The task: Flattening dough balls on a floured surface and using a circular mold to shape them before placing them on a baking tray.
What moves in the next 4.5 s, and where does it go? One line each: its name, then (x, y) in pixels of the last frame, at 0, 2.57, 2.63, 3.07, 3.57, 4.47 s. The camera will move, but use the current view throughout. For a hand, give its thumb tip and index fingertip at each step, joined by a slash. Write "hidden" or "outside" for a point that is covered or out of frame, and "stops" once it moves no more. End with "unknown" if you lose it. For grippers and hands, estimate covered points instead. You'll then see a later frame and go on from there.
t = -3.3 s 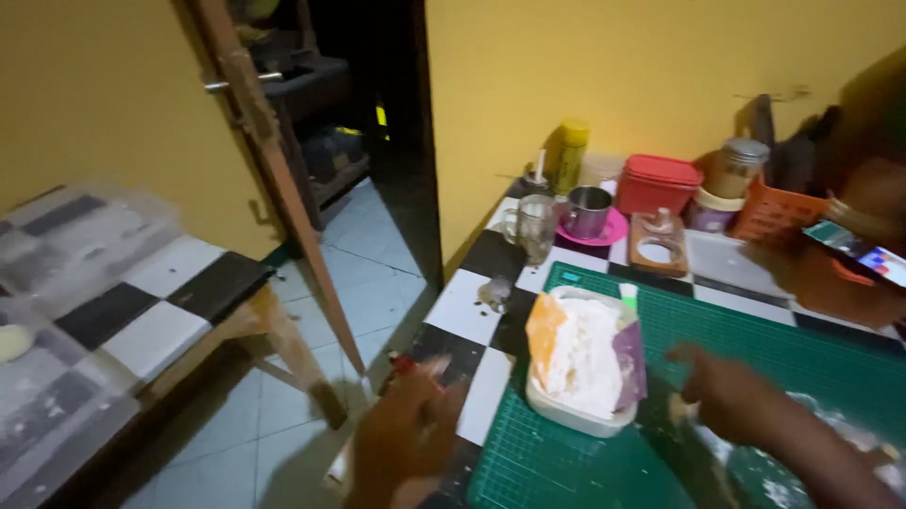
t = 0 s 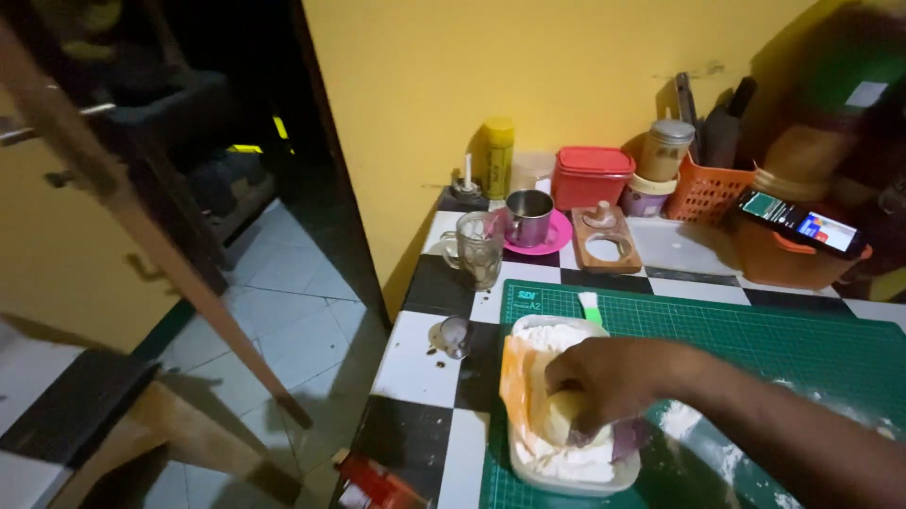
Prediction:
piece of pale dough: (566, 416) outside outside outside stops
round wooden press with peg handle: hidden (872, 461) (872, 461) (841, 456) (830, 455) (762, 501)
right hand: (579, 440)/(562, 412) outside/(730, 444) outside/(728, 446) (827, 456)/(800, 442) (835, 452)/(797, 447) (762, 503)/(766, 496)

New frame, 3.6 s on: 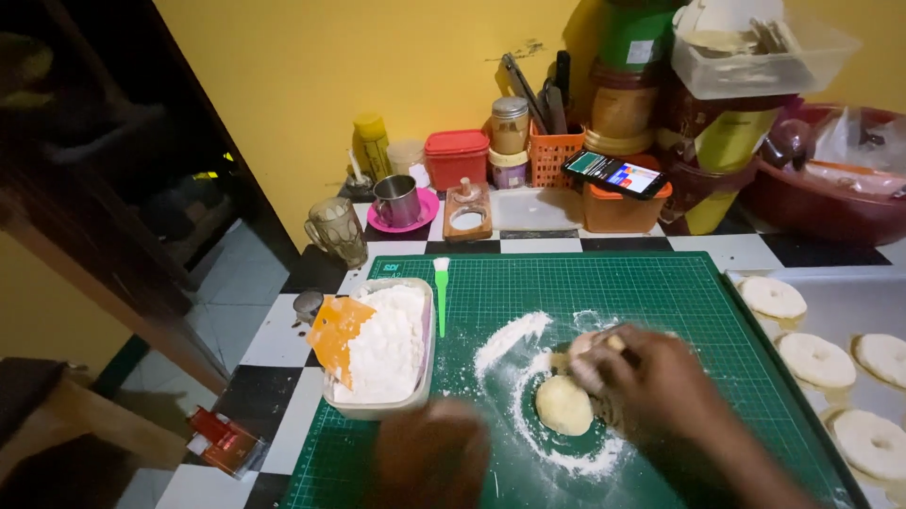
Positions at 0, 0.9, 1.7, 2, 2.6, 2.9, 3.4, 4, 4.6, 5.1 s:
round wooden press with peg handle: (596, 361) (573, 413) (568, 409) (566, 412) (572, 410) (572, 410) (567, 411) (634, 368) (631, 368) (581, 398)
left hand: (489, 477)/(501, 479) (514, 366)/(514, 377) stops
right hand: (597, 357)/(582, 360) (570, 415)/(581, 410) (567, 410)/(572, 402) (557, 415)/(581, 415) (569, 414)/(566, 408) (567, 409)/(575, 399) (560, 415)/(562, 411) (641, 361)/(650, 323) (654, 361)/(644, 345) (588, 398)/(581, 390)

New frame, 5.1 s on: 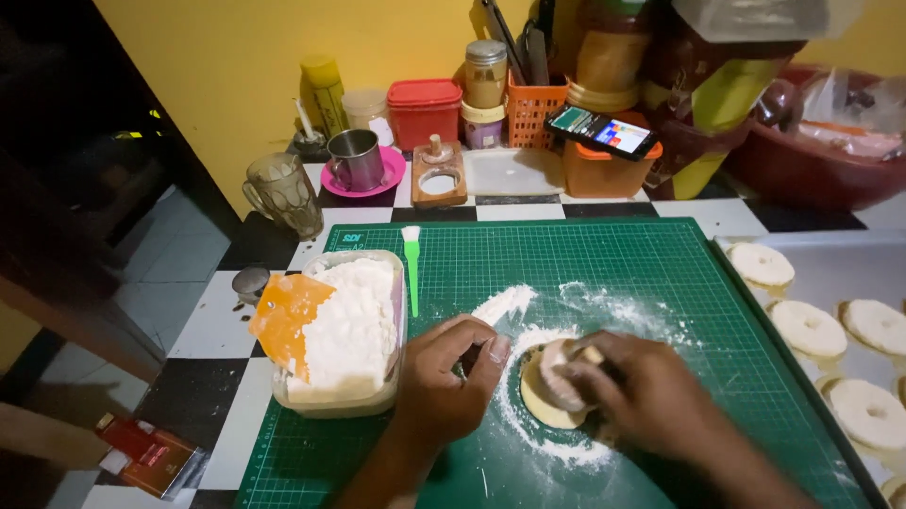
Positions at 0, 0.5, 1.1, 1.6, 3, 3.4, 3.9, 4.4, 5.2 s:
round wooden press with peg handle: (569, 372) (559, 376) (548, 389) (631, 329) stops
right hand: (576, 370)/(566, 362) (557, 376)/(570, 376) (542, 397)/(562, 393) (635, 326)/(642, 307) (561, 408)/(553, 401) (578, 403)/(570, 416) (563, 407)/(574, 426) (564, 401)/(558, 397) (548, 426)/(568, 410)

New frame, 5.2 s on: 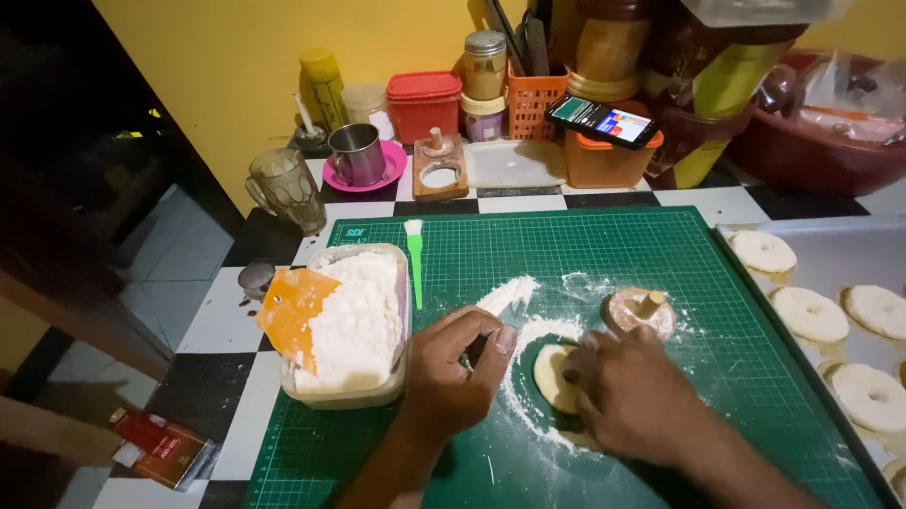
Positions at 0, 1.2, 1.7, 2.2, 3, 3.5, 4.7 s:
piece of pale dough: (558, 378) (543, 364) (545, 372) (553, 379) (562, 347) (556, 371) (541, 374)
right hand: (554, 413)/(574, 398) (561, 386)/(550, 381) (566, 392)/(549, 384) (579, 377)/(566, 391) (585, 372)/(580, 351) (586, 395)/(568, 358) (548, 431)/(549, 400)

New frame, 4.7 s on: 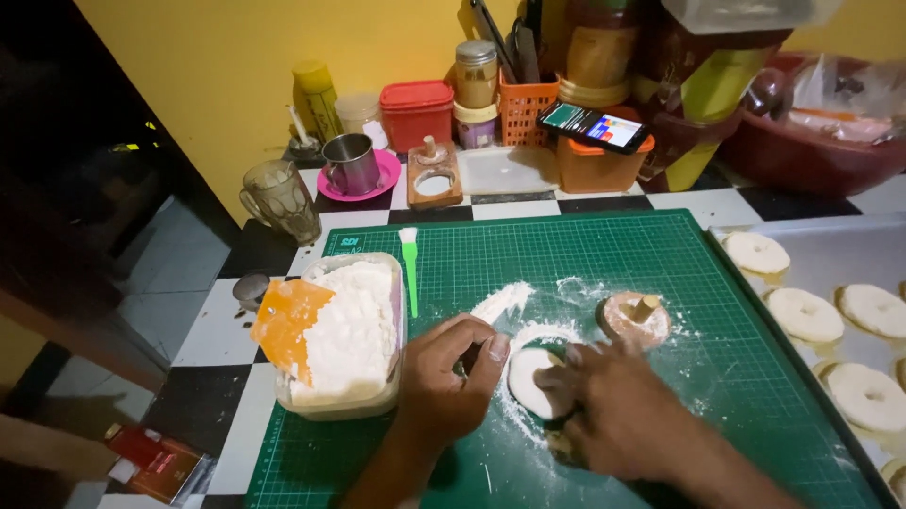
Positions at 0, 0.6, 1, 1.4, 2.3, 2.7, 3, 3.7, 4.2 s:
piece of pale dough: (537, 382) (540, 379) (559, 378) (544, 385) (544, 385) (544, 385) (544, 385) (549, 376) (547, 373)
round wooden press with peg handle: (636, 318) (636, 318) (636, 318) (599, 341) (544, 374) (554, 370) (619, 314) stops
right hand: (547, 438)/(547, 406) (572, 410)/(556, 392) (569, 403)/(558, 384) (612, 362)/(571, 334) (555, 397)/(549, 368) (566, 350)/(548, 380) (629, 342)/(635, 274) (546, 427)/(549, 324) (587, 392)/(585, 328)

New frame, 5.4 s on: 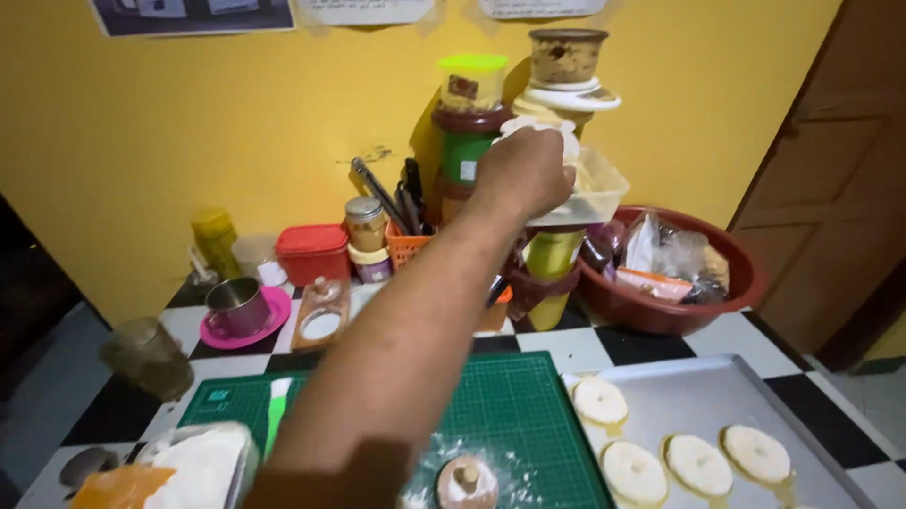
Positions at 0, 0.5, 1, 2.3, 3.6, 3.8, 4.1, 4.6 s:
piece of pale dough: outside outside outside outside (392, 501) outside outside (382, 508)
round gold cardboard base: hidden hidden (465, 200) (379, 490) (395, 507) outside outside outside
left hand: (565, 171)/(551, 169) (567, 149)/(550, 144) (422, 182)/(417, 201) outside/(352, 502) outside/(369, 493) outside/(373, 499) outside/(379, 500) outside/(370, 484)

